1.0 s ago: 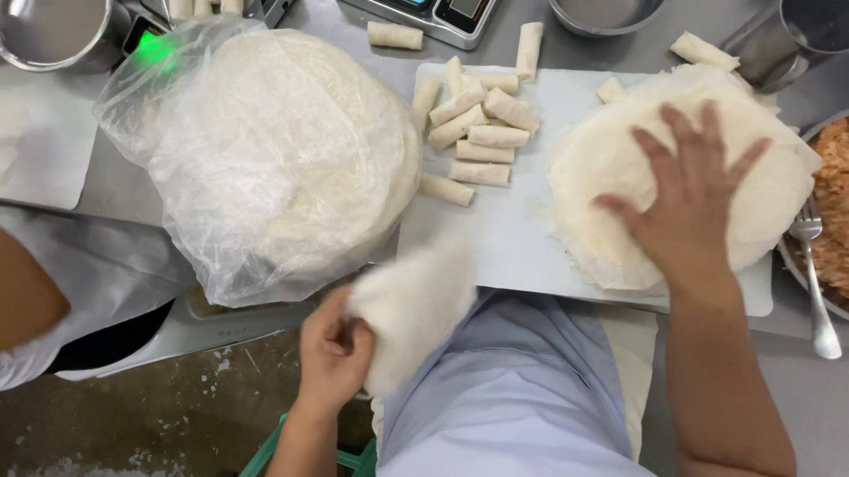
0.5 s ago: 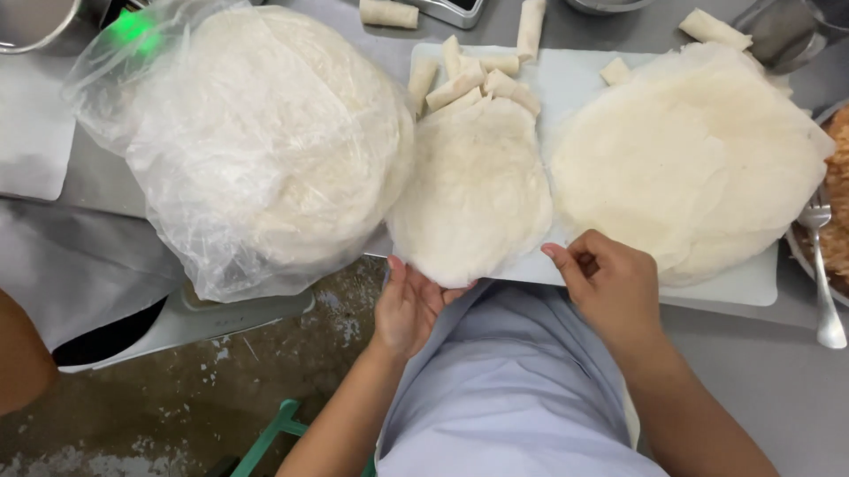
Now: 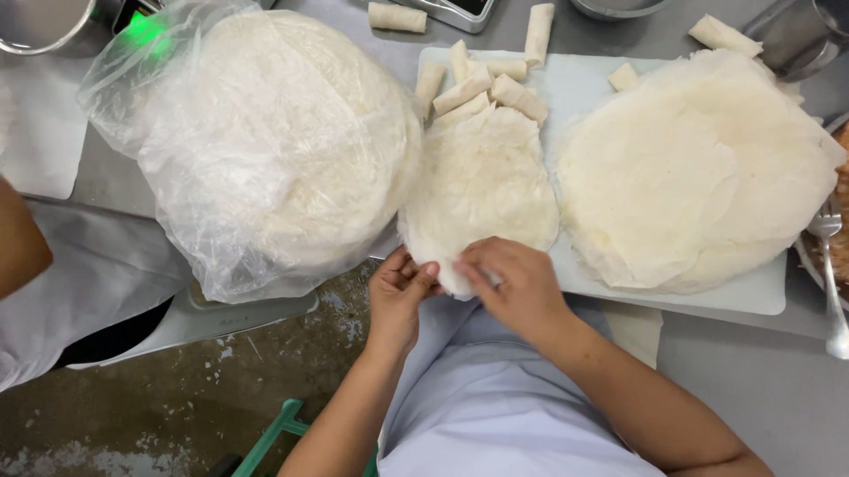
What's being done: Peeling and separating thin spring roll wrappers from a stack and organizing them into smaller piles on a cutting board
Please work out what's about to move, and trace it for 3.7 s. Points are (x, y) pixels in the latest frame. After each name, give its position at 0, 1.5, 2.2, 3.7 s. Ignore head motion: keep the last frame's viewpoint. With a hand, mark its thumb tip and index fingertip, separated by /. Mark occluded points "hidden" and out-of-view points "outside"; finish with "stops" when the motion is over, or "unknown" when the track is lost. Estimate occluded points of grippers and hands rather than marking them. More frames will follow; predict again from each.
thin stack of spring roll wrappers: (480, 196) (466, 254) (484, 187) (459, 256)
single translucent spring roll wrapper: hidden (563, 205) (737, 185) (668, 191)
left hand: (437, 264)/(426, 240) (397, 213)/(415, 195) (428, 254)/(417, 225) (382, 251)/(399, 226)
right hand: (459, 262)/(469, 257) (632, 195)/(684, 212) outside (767, 132)/(773, 137)

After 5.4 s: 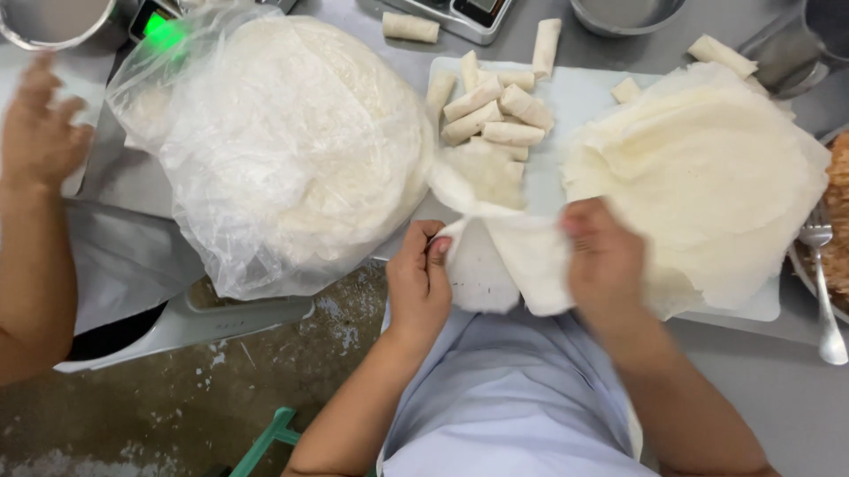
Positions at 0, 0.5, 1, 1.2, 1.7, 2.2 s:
thin stack of spring roll wrappers: (520, 238) (648, 288) outside outside (499, 215) (495, 233)
single translucent spring roll wrapper: (475, 269) (515, 221) (684, 204) (696, 186) stops
left hand: (434, 242)/(448, 238) (436, 137)/(446, 136) (762, 100)/(745, 116) (657, 119)/(646, 98) (405, 244)/(436, 223) (445, 252)/(434, 225)

